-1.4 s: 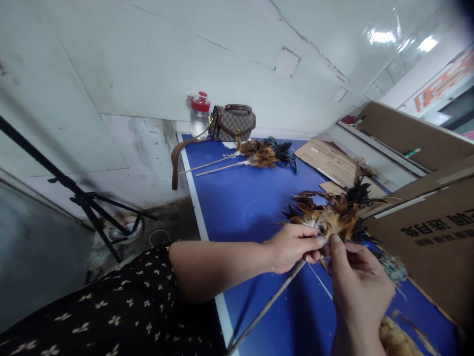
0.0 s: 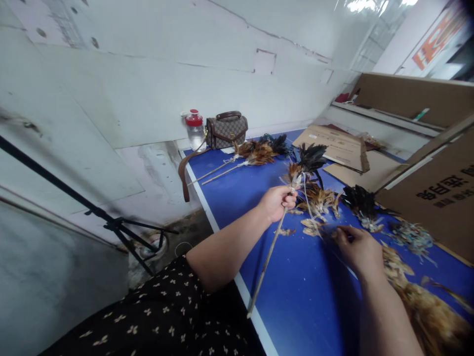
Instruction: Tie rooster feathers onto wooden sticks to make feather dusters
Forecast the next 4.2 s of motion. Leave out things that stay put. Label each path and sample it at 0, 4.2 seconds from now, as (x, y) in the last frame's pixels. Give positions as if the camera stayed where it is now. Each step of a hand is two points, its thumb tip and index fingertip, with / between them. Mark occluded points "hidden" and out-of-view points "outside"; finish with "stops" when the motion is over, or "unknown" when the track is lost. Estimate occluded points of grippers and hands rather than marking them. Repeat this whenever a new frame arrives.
wooden stick with brown and black feathers: (292, 192) (315, 210)
left hand: (296, 191)/(298, 188) (327, 206)/(314, 217)

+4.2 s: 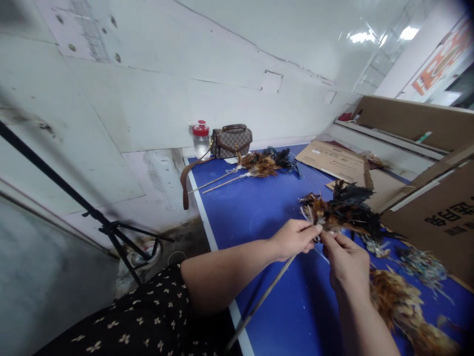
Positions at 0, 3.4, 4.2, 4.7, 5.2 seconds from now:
wooden stick with brown and black feathers: (317, 229) (320, 242) (315, 240) stops
thin white string: (322, 256) (343, 274) (333, 264) (328, 259) (329, 260)
left hand: (330, 227)/(316, 237) (328, 246)/(326, 248) (321, 242)/(317, 248) (321, 237)/(317, 243) (326, 240)/(319, 246)

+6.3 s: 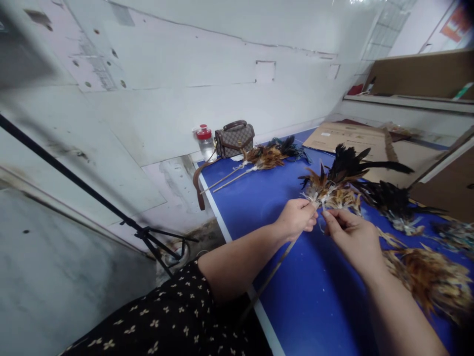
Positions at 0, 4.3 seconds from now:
right hand: (323, 213)/(322, 222) (340, 205)/(340, 210)

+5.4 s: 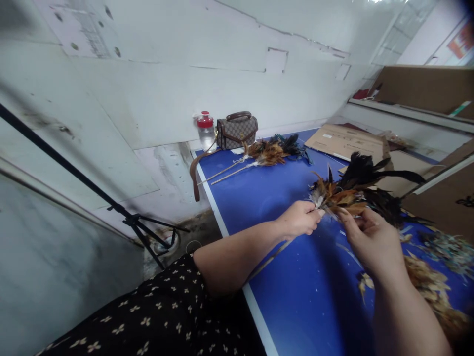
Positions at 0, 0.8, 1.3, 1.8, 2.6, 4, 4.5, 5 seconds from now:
wooden stick with brown and black feathers: (319, 208) (313, 207) (314, 203) (326, 211) (332, 220) (329, 223) (326, 224) (320, 224)
thin white string: (347, 252) (335, 245) (329, 241) (320, 253) (335, 264) (338, 266) (339, 267) (333, 270)
left hand: (328, 212)/(318, 217) (328, 208)/(314, 214) (330, 202)/(315, 211) (337, 209)/(322, 217) (341, 221)/(331, 227) (332, 227)/(329, 232) (327, 233)/(322, 235) (320, 233)/(316, 237)

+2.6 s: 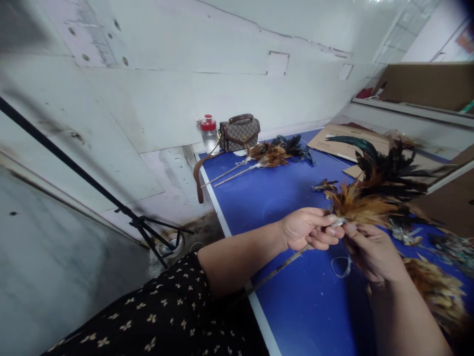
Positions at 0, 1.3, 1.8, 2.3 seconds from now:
wooden stick with brown and black feathers: (335, 222) (333, 225) (330, 226) (323, 225)
left hand: (345, 222)/(335, 228) (337, 229)/(333, 234) (331, 235)/(326, 237) (324, 235)/(320, 239)
right hand: (343, 227)/(347, 242) (334, 222)/(350, 237) unknown

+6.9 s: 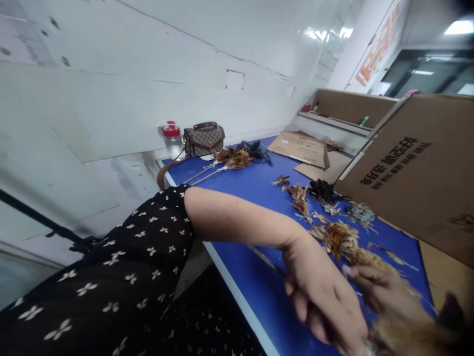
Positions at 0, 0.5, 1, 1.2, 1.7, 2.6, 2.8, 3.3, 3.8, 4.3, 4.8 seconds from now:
wooden stick with brown and black feathers: (364, 338) (323, 241) (309, 231) (307, 229) (311, 237) (310, 236) (309, 236) (323, 236) (330, 243) (329, 244) (323, 243)
thin white string: hidden hidden (317, 245) (308, 263) (293, 272) (290, 270) (290, 274) (300, 274) (314, 287) stops
left hand: outside/(322, 323) (311, 251)/(313, 246) (310, 242)/(306, 234) (301, 234)/(301, 232) (304, 237)/(302, 234) (303, 239)/(301, 235) (302, 239)/(302, 234) (331, 250)/(312, 241) (342, 270)/(319, 250) (342, 246)/(330, 256) (342, 249)/(319, 248)

